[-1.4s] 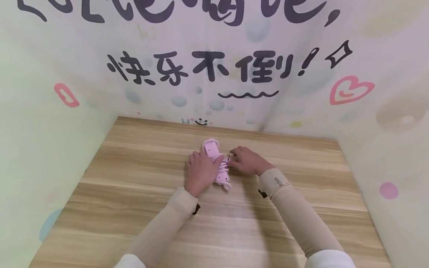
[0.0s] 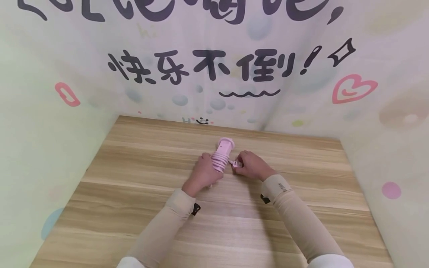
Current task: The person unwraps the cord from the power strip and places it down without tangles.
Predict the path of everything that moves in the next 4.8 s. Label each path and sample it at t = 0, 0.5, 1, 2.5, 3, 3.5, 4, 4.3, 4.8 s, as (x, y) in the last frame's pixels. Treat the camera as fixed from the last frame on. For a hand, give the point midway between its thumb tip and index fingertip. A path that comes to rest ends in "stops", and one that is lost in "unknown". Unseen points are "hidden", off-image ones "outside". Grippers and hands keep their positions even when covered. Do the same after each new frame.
pink power strip with cord: (221, 159) (219, 159) (218, 155) (221, 157) (222, 156) (220, 155) (217, 152) (215, 152) (212, 148)
left hand: (215, 167) (215, 173) (209, 167) (211, 163) (210, 163) (208, 162) (205, 159) (203, 159) (200, 156)
right hand: (235, 165) (239, 166) (240, 162) (258, 143) (261, 139) (264, 141) (269, 150) (270, 155) (271, 162)

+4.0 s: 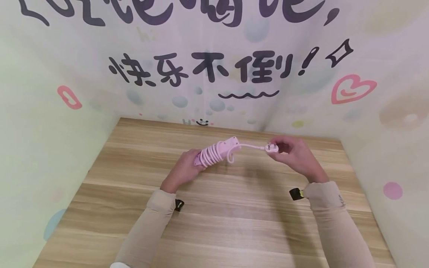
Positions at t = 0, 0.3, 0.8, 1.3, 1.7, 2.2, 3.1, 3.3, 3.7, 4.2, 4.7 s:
pink power strip with cord: (217, 153) (215, 152) (212, 149) (213, 151) (216, 153) (218, 159) (219, 167) stops
right hand: (268, 150) (269, 155) (270, 163) (274, 163) (275, 161) (276, 158) (274, 164) (275, 164) (275, 161) (254, 154) (249, 161)

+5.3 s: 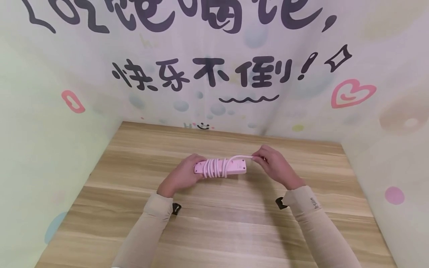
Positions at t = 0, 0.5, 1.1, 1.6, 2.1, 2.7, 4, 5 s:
pink power strip with cord: (221, 167) (217, 161) (215, 157) (214, 158) (215, 159) (216, 162) (219, 167) (217, 165)
left hand: (206, 168) (203, 164) (200, 161) (198, 161) (199, 163) (201, 165) stops
right hand: (252, 159) (253, 160) (251, 169) (249, 172) (250, 166) (251, 161) (256, 145) (260, 142)

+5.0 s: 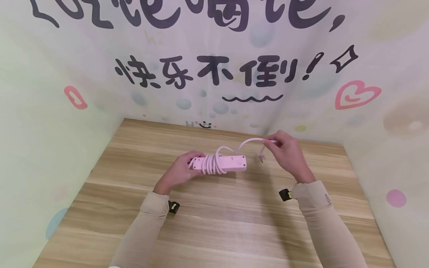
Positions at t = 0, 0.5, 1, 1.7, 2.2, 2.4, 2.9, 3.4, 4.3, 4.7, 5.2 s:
pink power strip with cord: (219, 164) (217, 161) (214, 149) (212, 137) (210, 131) (210, 128) (212, 128) (215, 131) (216, 139) (216, 140) (218, 142)
left hand: (204, 166) (201, 162) (199, 152) (197, 139) (193, 132) (194, 130) (195, 130) (198, 132) (198, 139) (199, 141) (201, 142)
right hand: (263, 142) (269, 143) (270, 146) (269, 151) (268, 158) (269, 158) (270, 154) (272, 144) (279, 136) (279, 142) (273, 159)

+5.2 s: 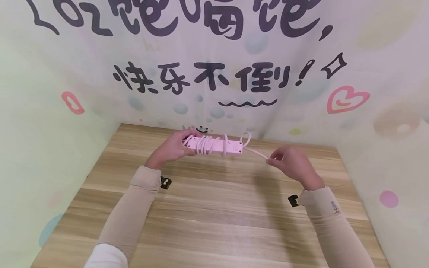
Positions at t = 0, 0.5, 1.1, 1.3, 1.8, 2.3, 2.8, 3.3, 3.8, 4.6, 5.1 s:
pink power strip with cord: (214, 145) (214, 146) (214, 147) (214, 147) (212, 145) (212, 146) (212, 146) (213, 147) (212, 146) (208, 139) (207, 138)
right hand: (268, 161) (266, 164) (249, 138) (245, 137) (247, 144) (244, 152) (244, 146) (248, 141) (250, 143) (253, 149) (252, 157)

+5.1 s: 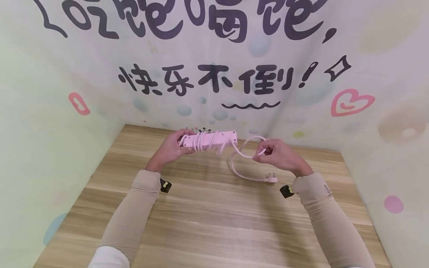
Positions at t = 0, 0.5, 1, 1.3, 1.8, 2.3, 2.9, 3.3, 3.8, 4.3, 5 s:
pink power strip with cord: (210, 139) (210, 138) (209, 137) (210, 139) (212, 140) (213, 143) (214, 149) (214, 150) (212, 146) (209, 144) (205, 141)
left hand: (194, 143) (194, 142) (193, 141) (194, 142) (195, 144) (196, 147) (199, 151) (199, 152) (196, 148) (194, 147) (190, 146)
right hand: (255, 159) (256, 162) (257, 163) (258, 163) (260, 160) (262, 152) (264, 144) (265, 137) (270, 136) (279, 144) (293, 153)

